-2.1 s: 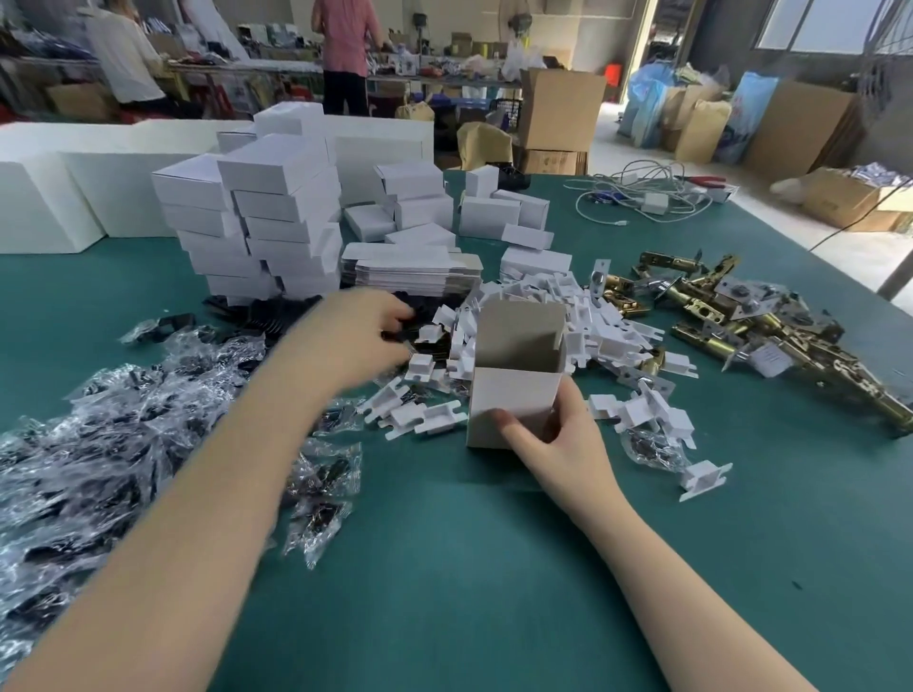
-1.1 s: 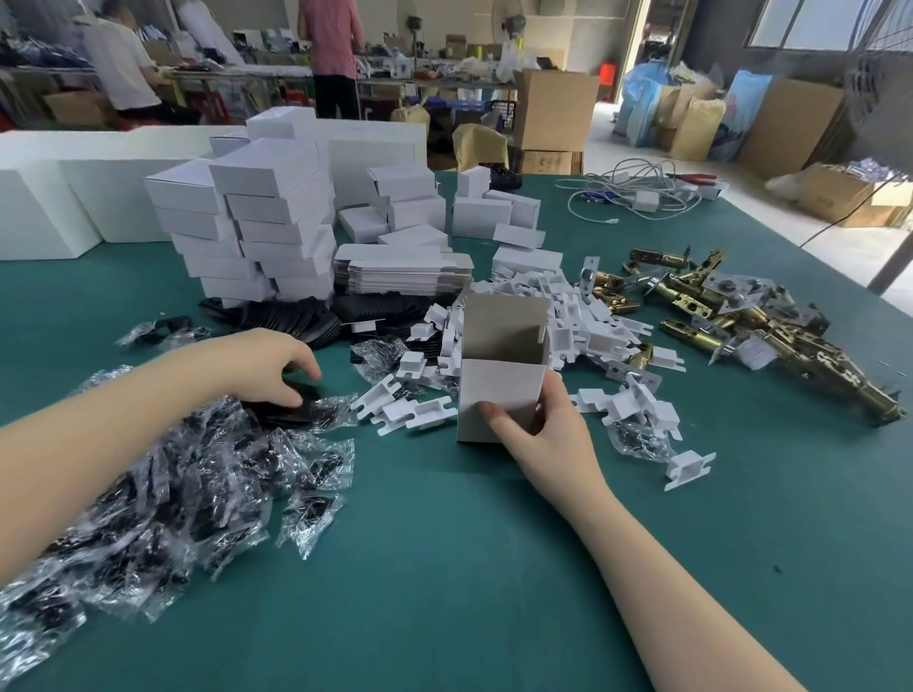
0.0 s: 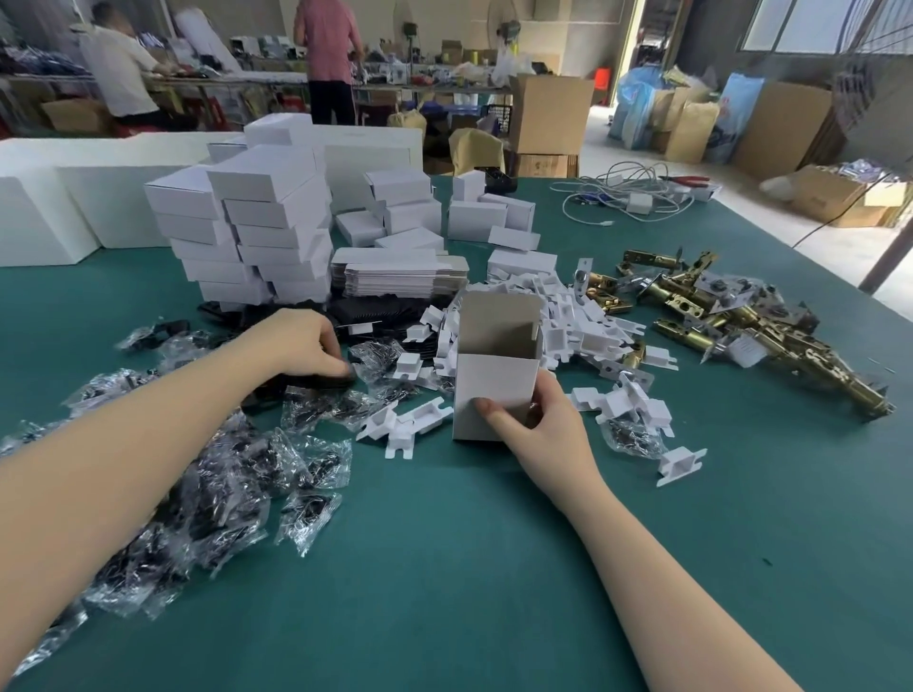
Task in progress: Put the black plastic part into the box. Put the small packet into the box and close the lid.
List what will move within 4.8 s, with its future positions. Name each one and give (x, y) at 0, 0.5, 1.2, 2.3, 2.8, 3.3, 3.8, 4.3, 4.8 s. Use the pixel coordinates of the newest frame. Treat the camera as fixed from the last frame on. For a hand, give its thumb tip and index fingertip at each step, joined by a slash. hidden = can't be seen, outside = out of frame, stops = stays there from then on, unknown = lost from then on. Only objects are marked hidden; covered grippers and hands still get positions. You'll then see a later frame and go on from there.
black plastic plate with holes: (327, 378) (342, 366) (362, 306) (403, 264) (497, 313) (504, 333) (496, 300) hidden hidden
left hand: (348, 370)/(336, 358) (347, 382)/(343, 341) (357, 302)/(357, 304) (387, 248)/(396, 253) (498, 300)/(497, 301) (516, 311)/(511, 312) (499, 282)/(492, 287) (503, 327)/(506, 335) (501, 359)/(508, 345)
right hand: (480, 400)/(502, 374) (480, 399)/(500, 370) (479, 398)/(500, 371) (481, 397)/(501, 370) (501, 385)/(512, 360) (500, 383)/(514, 363) (499, 385)/(508, 353) stops

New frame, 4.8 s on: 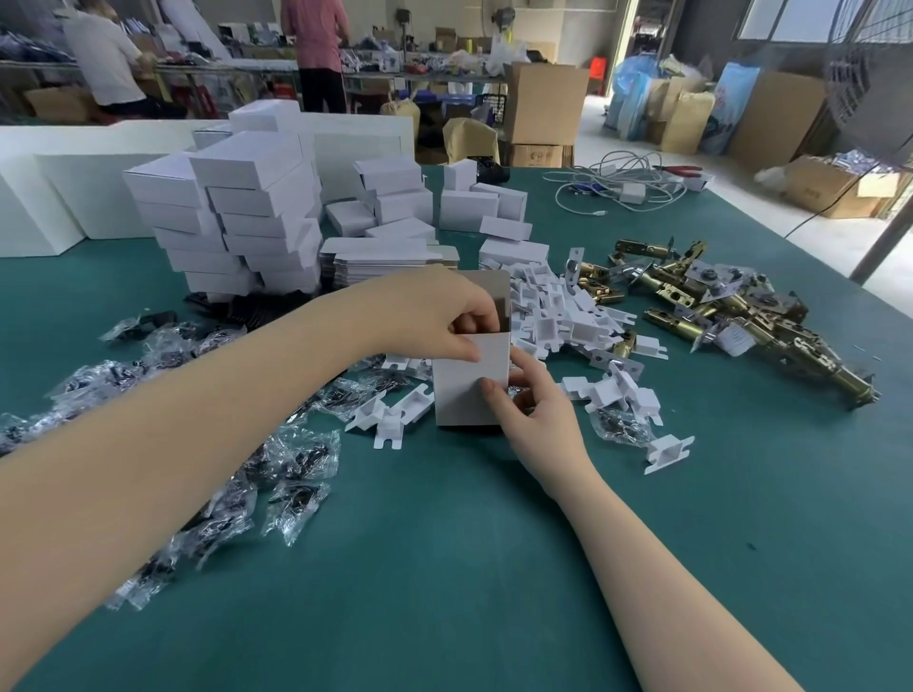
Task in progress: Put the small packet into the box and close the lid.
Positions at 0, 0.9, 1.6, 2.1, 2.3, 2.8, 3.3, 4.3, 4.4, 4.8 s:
small clear packet of dark screws: hidden (297, 393) (440, 279) (458, 272) (493, 324) (500, 330) hidden hidden hidden hidden
left hand: (488, 347)/(497, 333) (287, 396)/(298, 395) (423, 286)/(440, 258) (457, 263)/(466, 244) (483, 323)/(495, 315) (482, 306)/(498, 315) (456, 348)/(436, 292) (463, 362)/(473, 339) (459, 356)/(469, 335) (455, 338)/(462, 315)
right hand: (484, 379)/(493, 344) (473, 388)/(488, 349) (476, 389)/(488, 350) (476, 387)/(493, 347) (477, 388)/(494, 348) (478, 387)/(491, 345) (495, 370)/(499, 322) (488, 354)/(496, 346) (492, 351)/(495, 344) (494, 334)/(498, 320)

